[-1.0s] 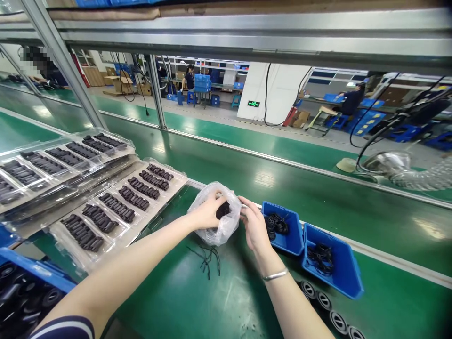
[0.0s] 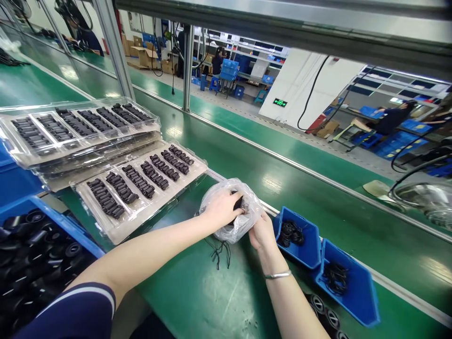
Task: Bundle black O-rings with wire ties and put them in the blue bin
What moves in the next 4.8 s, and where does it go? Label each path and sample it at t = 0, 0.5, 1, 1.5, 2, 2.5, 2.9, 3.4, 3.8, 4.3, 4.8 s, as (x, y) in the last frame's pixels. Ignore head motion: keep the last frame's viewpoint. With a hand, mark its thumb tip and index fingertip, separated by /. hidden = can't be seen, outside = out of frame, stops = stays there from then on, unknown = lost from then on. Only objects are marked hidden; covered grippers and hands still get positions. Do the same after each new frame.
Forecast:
large bunch of black O-rings: (238, 203) (234, 209) (235, 211) (234, 212) (237, 211) (239, 210) (254, 211) (279, 287) (273, 287) (270, 289) (273, 284)
left hand: (243, 209)/(242, 195) (241, 207)/(237, 200) (240, 211)/(239, 205) (237, 213)/(239, 205) (232, 217)/(239, 208) (236, 212)/(242, 209) (258, 218)/(260, 207) (274, 300)/(283, 278) (278, 308)/(283, 272) (274, 310)/(285, 274) (280, 294)/(285, 284)
right hand: (248, 205)/(247, 205) (249, 209)/(249, 211) (253, 213)/(255, 208) unknown

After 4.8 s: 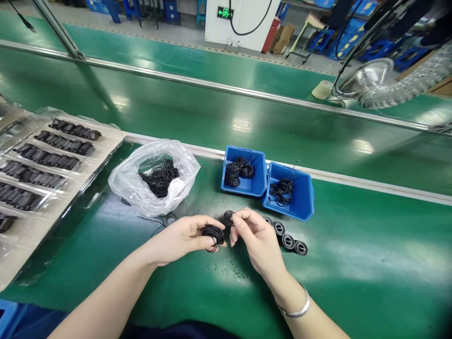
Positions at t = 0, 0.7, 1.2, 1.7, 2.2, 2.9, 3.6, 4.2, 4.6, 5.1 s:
large bunch of black O-rings: (213, 235) (216, 228) (216, 231) (213, 223) (212, 223) (203, 214) (204, 214) (205, 210) (200, 214) (197, 214)
left hand: (217, 243)/(227, 228) (214, 232)/(224, 216) (217, 237)/(228, 216) (214, 227)/(223, 212) (213, 226)/(221, 210) (200, 217)/(210, 199) (200, 218)/(210, 200) (198, 219)/(206, 196) (199, 216)/(203, 198) (200, 214)/(202, 203)
right hand: (233, 217)/(233, 224) (230, 223)/(229, 227) (229, 228)/(227, 233) (233, 228)/(231, 222) (239, 225)/(238, 233) (220, 169)/(225, 174) (225, 193)/(237, 202) (225, 202)/(236, 215) (209, 195)/(219, 208) (238, 145)/(244, 160)

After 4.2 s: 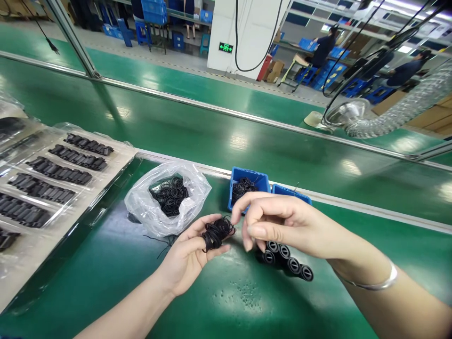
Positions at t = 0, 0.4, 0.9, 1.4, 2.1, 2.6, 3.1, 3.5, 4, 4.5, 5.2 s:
large bunch of black O-rings: (218, 233) (213, 236) (210, 237) (218, 242) (223, 248) (226, 247) (229, 245) (228, 248) (233, 254) (230, 248) (231, 255)
left hand: (211, 242)/(219, 218) (213, 239)/(216, 220) (213, 236)/(215, 225) (219, 246)/(226, 229) (222, 254)/(233, 229) (223, 250)/(232, 229) (228, 246)/(233, 228) (227, 249)/(233, 227) (232, 253)/(238, 234) (231, 246)/(237, 236) (233, 257)/(237, 235)
right hand: (251, 231)/(259, 243) (232, 222)/(240, 234) (255, 175)/(259, 187) (283, 151)/(281, 144) (236, 248)/(228, 235) (238, 250)/(231, 234) (239, 250)/(234, 232) (242, 251)/(233, 234) (244, 251)/(236, 238) (240, 253)/(234, 236) (246, 254)/(236, 238)

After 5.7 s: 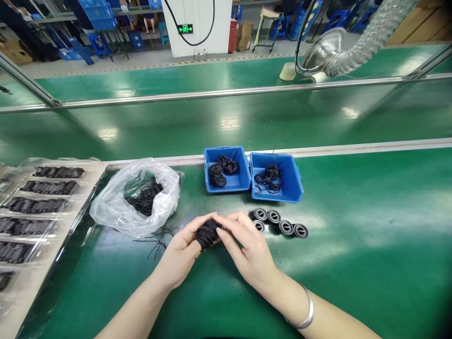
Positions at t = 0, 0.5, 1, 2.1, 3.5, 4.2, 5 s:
large bunch of black O-rings: (208, 234) (203, 231) (211, 240) (195, 229) (205, 243) (204, 243) (201, 243)
left hand: (209, 236)/(213, 215) (205, 230)/(210, 214) (214, 241)/(219, 223) (199, 227)/(206, 217) (207, 246)/(217, 224) (199, 244)/(216, 225) (199, 241)/(209, 232)
right hand: (224, 232)/(211, 216) (228, 224)/(222, 218) (221, 230)/(214, 229) (226, 229)/(225, 234) (213, 243)/(225, 252) (215, 242)/(218, 260) (217, 239)/(219, 251)

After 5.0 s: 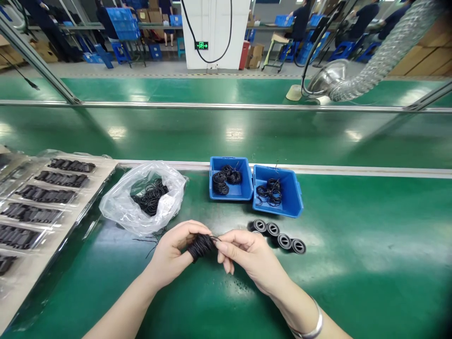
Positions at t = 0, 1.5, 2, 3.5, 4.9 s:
large bunch of black O-rings: (201, 247) (193, 242) (196, 245) (198, 245) (202, 251)
small bunch of black O-rings: hidden (244, 229) (241, 224) (254, 233) (238, 239)
left hand: (199, 245)/(210, 236) (202, 238)/(206, 232) (203, 240)/(209, 229) (207, 242)/(208, 233) (208, 251)/(215, 242)
right hand: (218, 244)/(219, 256) (231, 230)/(231, 238) (236, 223)/(233, 226) (236, 229)/(234, 250) (219, 252)/(224, 262)

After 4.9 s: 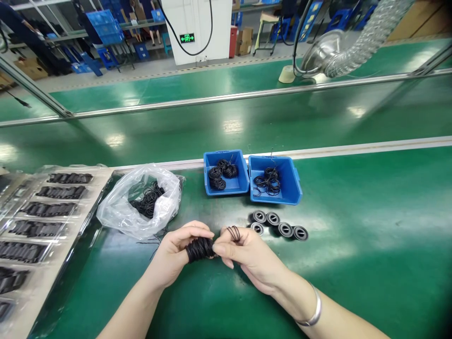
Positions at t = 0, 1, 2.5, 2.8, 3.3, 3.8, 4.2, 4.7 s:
right hand: (215, 249)/(222, 257) (217, 247)/(226, 257) (215, 245)/(218, 253) (217, 243)/(224, 252) (219, 241)/(224, 250) (217, 240)/(221, 248) (216, 246)/(220, 246) (218, 240)/(222, 249)

